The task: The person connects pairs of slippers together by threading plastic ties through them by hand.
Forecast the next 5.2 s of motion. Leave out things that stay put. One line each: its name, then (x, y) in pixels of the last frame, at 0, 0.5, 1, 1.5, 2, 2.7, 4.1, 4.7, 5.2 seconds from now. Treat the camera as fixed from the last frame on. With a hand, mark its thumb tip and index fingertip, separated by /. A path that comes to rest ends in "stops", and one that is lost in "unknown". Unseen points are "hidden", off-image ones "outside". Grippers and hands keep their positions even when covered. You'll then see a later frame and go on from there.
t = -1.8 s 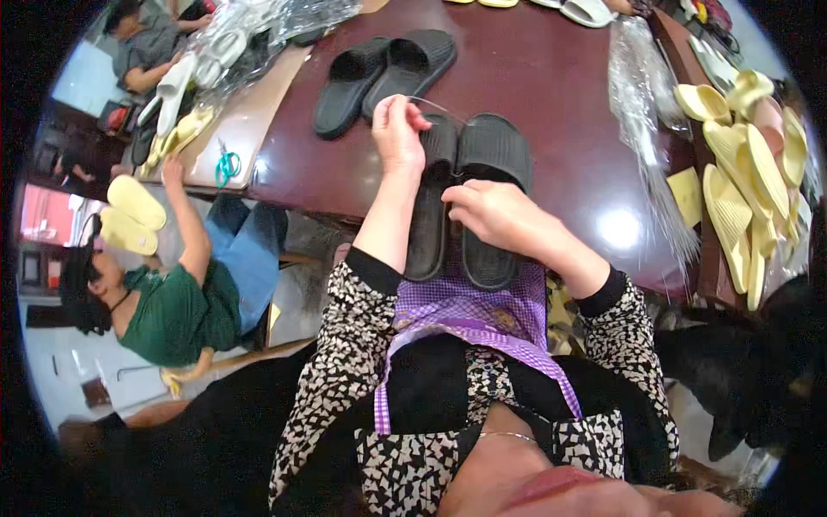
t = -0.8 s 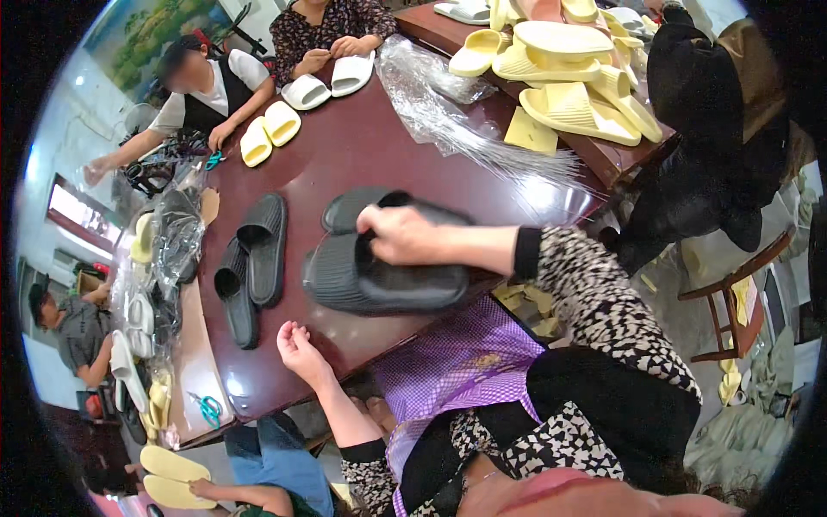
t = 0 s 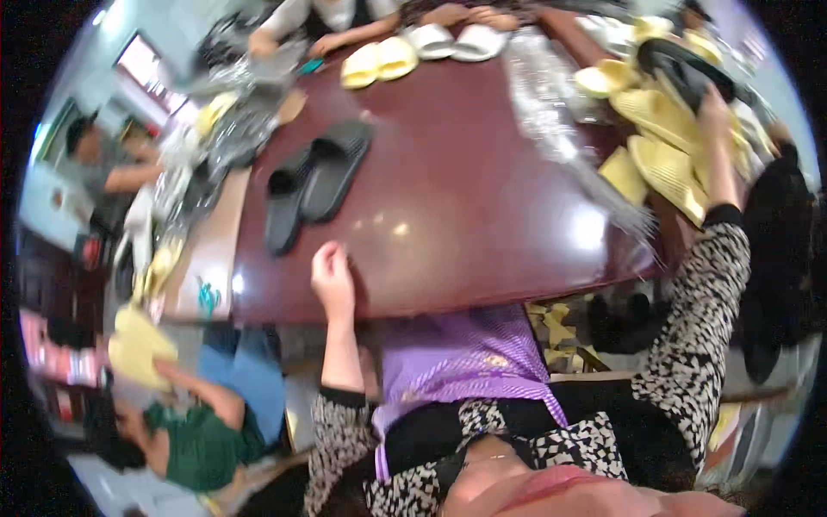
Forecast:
pair of black slippers: (682, 72) hidden hidden hidden hidden hidden (684, 106) (684, 106) hidden
pair of black slippers: (315, 181) (307, 184) (317, 176) (332, 170) (381, 220) (386, 225) (386, 218) stops
thin clear plastic tie: hidden hidden hidden hidden hidden hidden (426, 223) (395, 236) (371, 245)
left hand: (340, 252)/(336, 244) (303, 204)/(289, 207) (328, 168)/(300, 166) (332, 159)/(319, 159) (389, 215)/(368, 209) (431, 220)/(420, 210) (407, 242)/(407, 242) (379, 285)/(378, 285) (358, 289)/(354, 286)
right hand: (707, 93)/(707, 82) (664, 141)/(664, 121) (570, 185)/(571, 173) (584, 180)/(585, 176) (563, 171)/(568, 171) (580, 167)/(581, 157) (539, 156)/(534, 141) (422, 265)/(407, 252) (399, 271)/(396, 270)

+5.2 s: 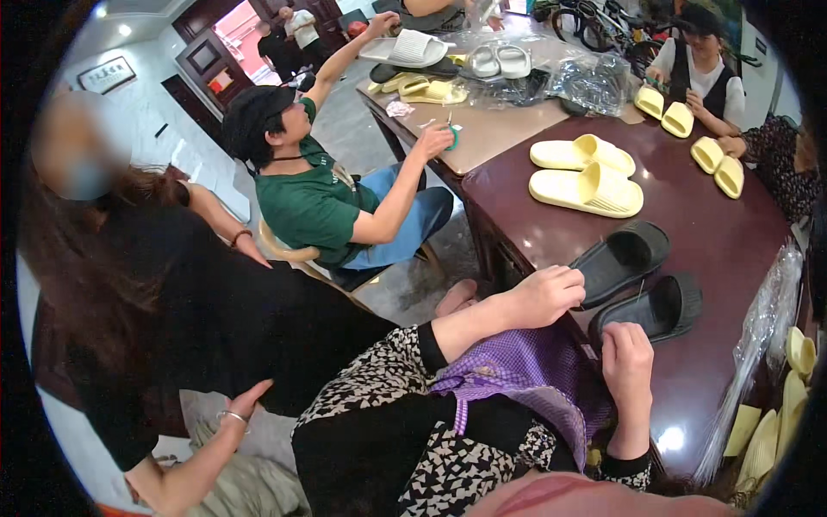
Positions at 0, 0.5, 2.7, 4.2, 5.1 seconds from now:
thin clear plastic tie: (620, 295) hidden hidden hidden (682, 308)
left hand: (574, 304)/(576, 300) (583, 279)/(593, 281) (616, 261)/(608, 256) (616, 309)/(611, 306) (616, 284)/(611, 278)
right hand: (612, 334)/(612, 330) (620, 307)/(623, 302) unknown

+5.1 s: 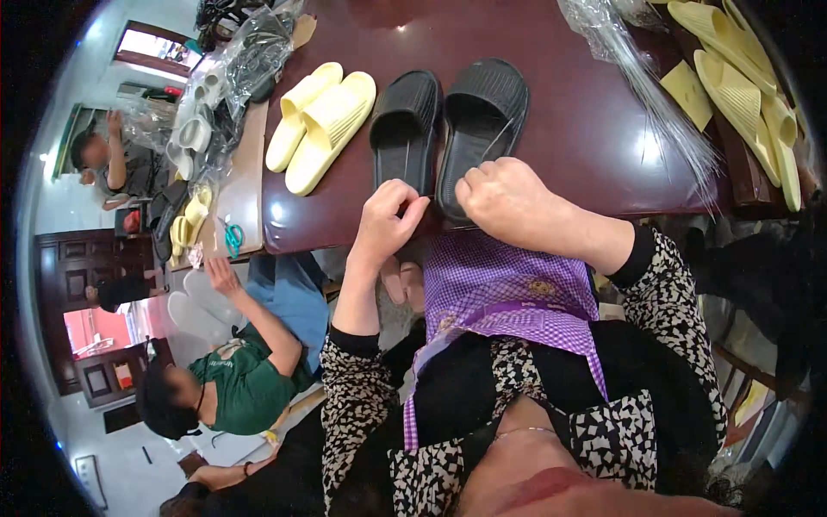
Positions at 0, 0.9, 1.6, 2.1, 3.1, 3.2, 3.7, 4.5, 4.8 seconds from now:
thin clear plastic tie: (494, 140) (498, 124) (463, 150) (444, 151) hidden hidden (467, 58) (412, 69) (416, 47)
left hand: (421, 198)/(411, 201) (430, 170)/(420, 171) (409, 191)/(400, 188) (435, 155)/(425, 154) (432, 155)/(427, 160) (436, 145)/(431, 151) (432, 134)/(426, 133) (422, 133)/(417, 124) (372, 130)/(359, 117)
right hand: (479, 201)/(484, 195) (476, 178)/(481, 172) (455, 203)/(456, 199) (473, 140)/(479, 138) (479, 59)/(493, 65) (471, 56)/(486, 63) (462, 48)/(464, 50) (418, 66)/(412, 65) (424, 46)/(420, 43)

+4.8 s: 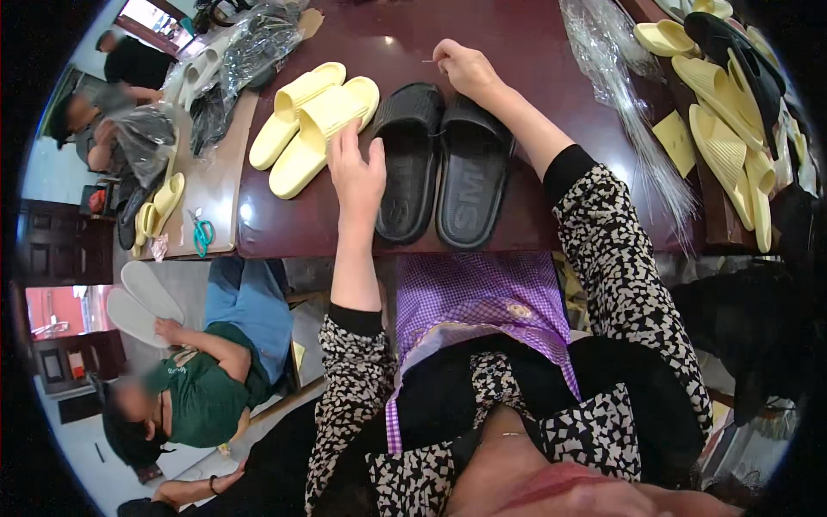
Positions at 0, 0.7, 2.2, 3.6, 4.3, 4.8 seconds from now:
pair of black slippers: (442, 165) (459, 191) (471, 195) (544, 161) (731, 129) (734, 113)
thin clear plastic tie: (434, 62) (430, 102) (439, 102) (488, 75) hidden hidden
left hand: (380, 141)/(369, 125) (433, 109)/(438, 100) (433, 100)/(433, 101) (392, 190)/(395, 185) (396, 193)/(398, 189) (394, 198)/(396, 196)
right hand: (442, 62)/(438, 59) (445, 94)/(437, 90) (451, 101)/(449, 99) (539, 156)/(554, 152) (731, 130)/(735, 122) (745, 119)/(743, 108)

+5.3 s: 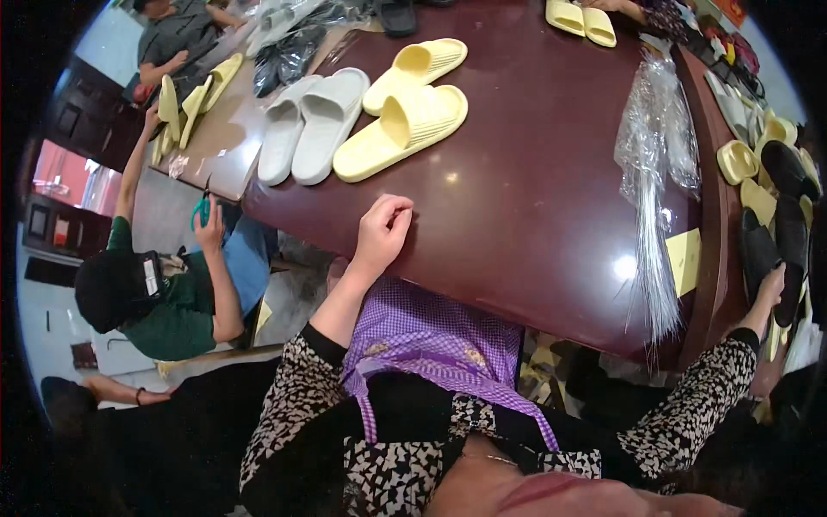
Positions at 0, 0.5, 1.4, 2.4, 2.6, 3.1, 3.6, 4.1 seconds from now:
pair of black slippers: (773, 246) (759, 257) (751, 253) (771, 320) stops
pair of yellow slippers: (407, 107) (407, 106) (430, 97) (482, 199) stops
left hand: (405, 208)/(406, 204) (382, 120)/(378, 111) (434, 89)/(427, 83) (464, 198)/(457, 173) (499, 233)/(501, 210) (519, 266)/(527, 248) (611, 272)/(616, 258) (666, 244)/(668, 242)
right hand: (777, 268)/(783, 266) (764, 285)/(772, 273) (755, 295)/(761, 282) (668, 237)/(672, 239) (669, 229)/(671, 230) (681, 222)/(684, 220) (687, 222)/(690, 211) (672, 220)/(674, 206)

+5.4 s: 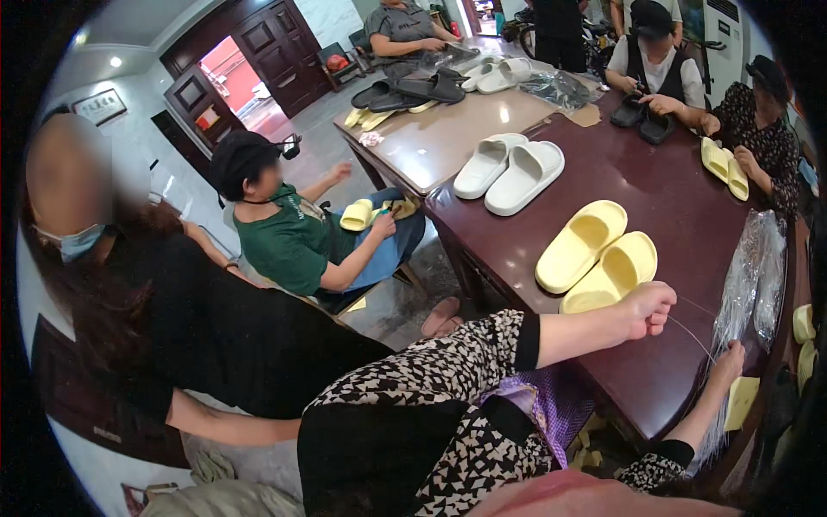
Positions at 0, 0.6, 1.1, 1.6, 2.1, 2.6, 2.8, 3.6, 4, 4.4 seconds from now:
thin clear plastic tie: (693, 336) (628, 301) (610, 313) (586, 292) (629, 312) (582, 301) (610, 274) (617, 277) (645, 241) (648, 224)
left hand: (673, 298)/(662, 297) (573, 248)/(564, 253) (574, 262)/(571, 266) (578, 271)/(581, 276) (549, 254)/(552, 258) (562, 271)/(561, 277) (590, 248)/(590, 253) (600, 242)/(600, 247) (601, 241)/(602, 246) (604, 241)/(606, 243)
right hand: (732, 350)/(731, 345) (729, 356)/(730, 350) (732, 319)/(735, 313) (593, 299)/(584, 298) (614, 330)/(604, 345) (608, 311)/(603, 325) (627, 285)/(629, 295) (642, 286)/(648, 285) (657, 239)/(663, 244) (646, 230)/(653, 234)

